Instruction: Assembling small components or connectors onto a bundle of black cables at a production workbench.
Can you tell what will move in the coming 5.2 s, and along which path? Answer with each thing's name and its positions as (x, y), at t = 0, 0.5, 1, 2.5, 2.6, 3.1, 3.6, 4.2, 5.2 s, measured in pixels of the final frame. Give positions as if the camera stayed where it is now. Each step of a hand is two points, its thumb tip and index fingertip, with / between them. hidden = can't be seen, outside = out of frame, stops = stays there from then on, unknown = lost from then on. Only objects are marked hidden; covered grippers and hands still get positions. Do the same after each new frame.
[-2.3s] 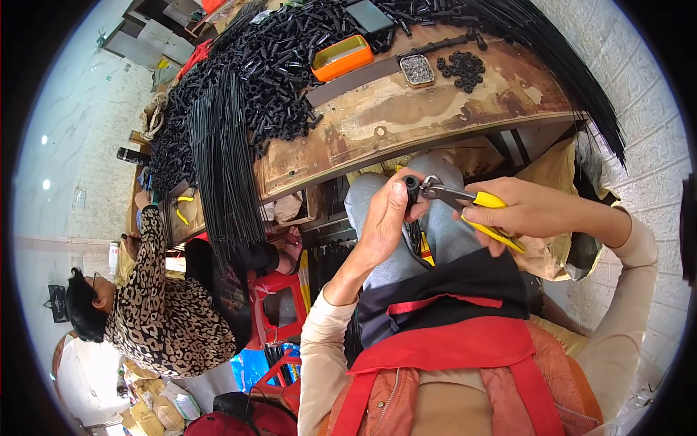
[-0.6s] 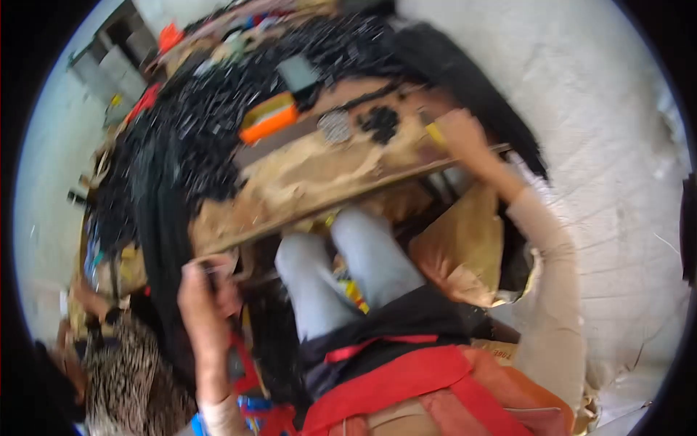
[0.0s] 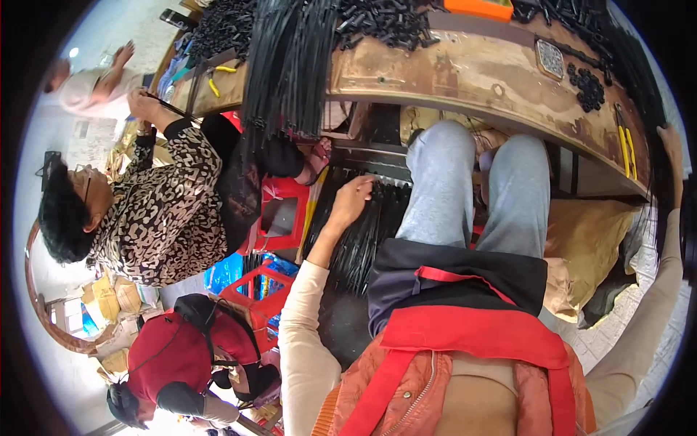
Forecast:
bundle of thin black ribs: hidden hidden hidden hidden hidden hidden outside (524, 10) (503, 24)
left hand: (368, 185)/(371, 179) (419, 180)/(422, 173) (422, 171)/(424, 166) (404, 183)/(408, 178) (404, 181)/(410, 178) (504, 143)/(513, 138) (456, 1)/(510, 32) (518, 16)/(534, 33) (494, 114)/(516, 111)

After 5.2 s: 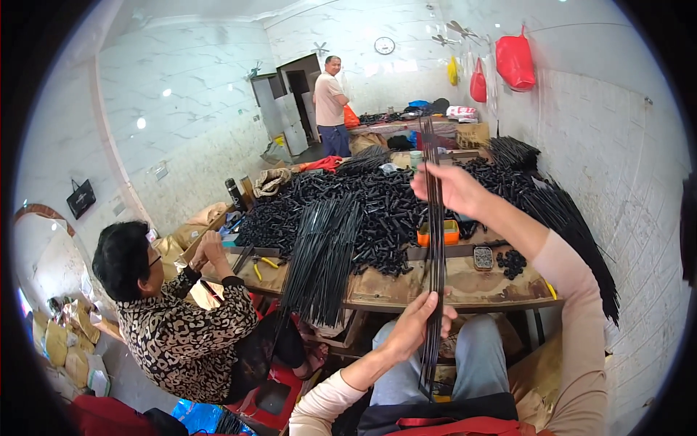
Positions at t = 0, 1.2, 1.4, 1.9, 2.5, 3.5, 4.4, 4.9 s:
bundle of thin black ribs: (436, 251) (461, 271) (457, 275) (458, 294) (455, 278) (441, 266) (435, 250) (439, 263)
left hand: (434, 291)/(446, 289) (457, 305)/(474, 308) (455, 286)/(473, 289) (453, 279)/(472, 285) (431, 281)/(457, 289) (439, 274)/(441, 263) (446, 286)/(448, 262) (442, 262)/(444, 251)
right hand: (431, 162)/(419, 170) (459, 257)/(443, 259) (463, 243)/(446, 244) (463, 239)/(442, 241) (448, 314)/(441, 307) (434, 311)/(429, 304) (438, 234)/(439, 234) (456, 237)/(453, 232)

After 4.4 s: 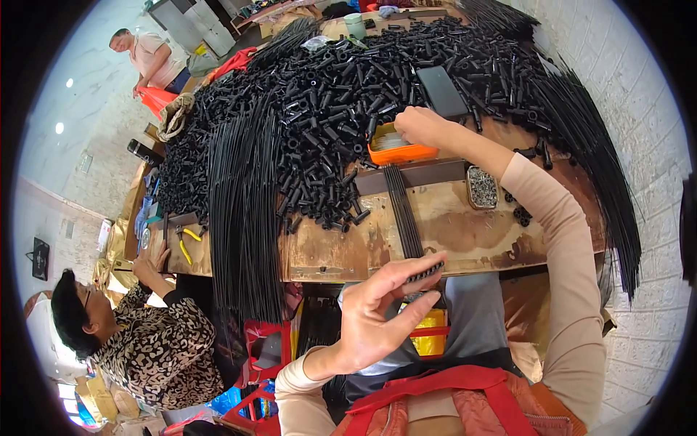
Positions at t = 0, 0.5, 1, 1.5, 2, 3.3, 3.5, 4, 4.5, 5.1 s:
bundle of thin black ribs: (406, 223) (415, 254) (415, 272) (414, 270) (416, 269) (409, 236) (410, 229) stops
thin metal wire: hidden hidden (437, 238) (440, 248) (428, 256) (403, 230) (409, 261) (430, 301) (407, 300) (405, 301)
left hand: (429, 299)/(434, 260) (422, 254)/(425, 226) (423, 248)/(427, 225) (418, 255)/(421, 229) (420, 258)/(422, 228) (420, 285)/(429, 249) (424, 281)/(436, 248) (416, 264)/(445, 242) (431, 279)/(442, 240) (433, 279)/(442, 240)
right hand: (408, 132)/(408, 132) (446, 181)/(441, 173) (482, 258)/(441, 246) (481, 255)/(461, 243) (461, 260)/(442, 250) (471, 170)/(459, 150) (423, 138)/(424, 138) (415, 129)/(414, 129) (447, 165)/(430, 157) (447, 166)/(430, 159)

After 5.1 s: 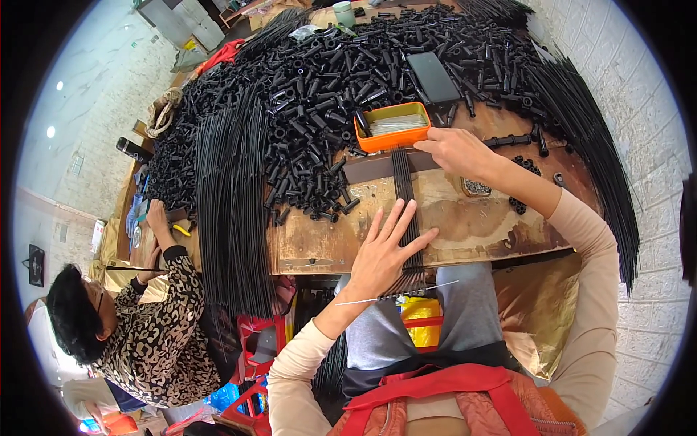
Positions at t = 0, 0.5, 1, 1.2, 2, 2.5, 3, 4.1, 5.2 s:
bundle of thin black ribs: (406, 218) (406, 216) (407, 216) (407, 216) (408, 216) (410, 246) (409, 246) (408, 232) (415, 256)
thin metal wire: (397, 293) (396, 290) (401, 285) (403, 283) (411, 275) (420, 362) (416, 347) (413, 316) hidden
right hand: (438, 154)/(421, 146) (423, 150)/(413, 144) (428, 147)/(426, 145) (406, 142)/(404, 138) (404, 119)/(402, 120) (429, 147)/(415, 143) (428, 153)/(413, 149) (442, 171)/(429, 154) (502, 294)/(488, 301)

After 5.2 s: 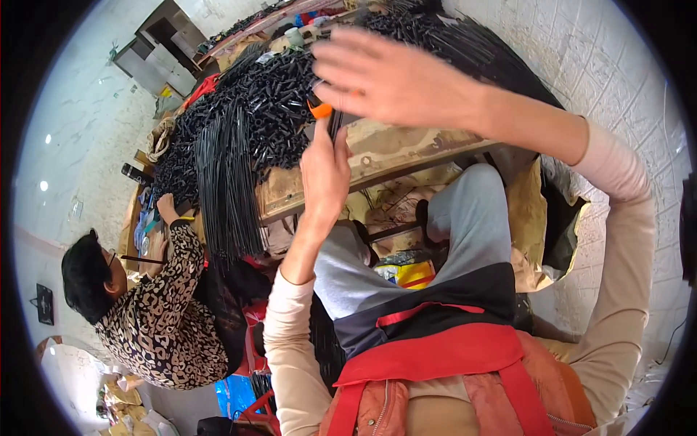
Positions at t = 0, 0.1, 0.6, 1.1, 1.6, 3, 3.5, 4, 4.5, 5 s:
bundle of thin black ribs: (335, 122) (342, 110) (403, 168) (400, 194) (393, 193) (402, 207) (405, 249) stops
black plastic sleeve connector: hidden hidden hidden hidden hidden (379, 138) (324, 216) (336, 223) stops
black plastic cap connector: hidden hidden hidden hidden hidden hidden (344, 209) (353, 214) (353, 209) (358, 208)
left hand: (343, 132)/(342, 136) (341, 117)/(340, 107) (419, 235)/(417, 219) (393, 256)/(394, 247) (313, 98)/(302, 94) (404, 146)/(403, 141) (333, 194)/(340, 195) (345, 207)/(353, 205) (351, 210)/(357, 210) (354, 211)/(358, 210)
right hand: (361, 90)/(335, 77) (373, 106)/(366, 97) (400, 162)/(403, 188) (398, 198)/(393, 201) (383, 191)/(385, 195) (400, 193)/(387, 203) (389, 237)/(386, 238) (387, 234)/(387, 235) stops

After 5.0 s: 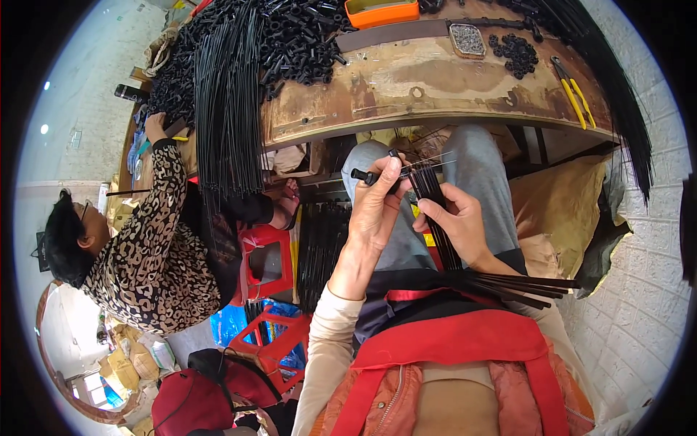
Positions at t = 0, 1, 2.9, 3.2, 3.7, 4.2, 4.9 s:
black plastic sleeve connector: (367, 177) (370, 189) (358, 165) (391, 146) (395, 142) (391, 139) (398, 136)
left hand: (389, 164)/(393, 162) (406, 185)/(403, 165) (369, 140)/(383, 126) (414, 146)/(430, 142) (394, 147)/(398, 139) (392, 145)/(390, 134) (401, 146)/(400, 126)
right hand: (422, 202)/(421, 199) (429, 199)/(424, 195) (426, 193)/(417, 190) (427, 199)/(417, 194) (426, 197)/(414, 187) (424, 197)/(411, 185) (429, 191)/(418, 186)

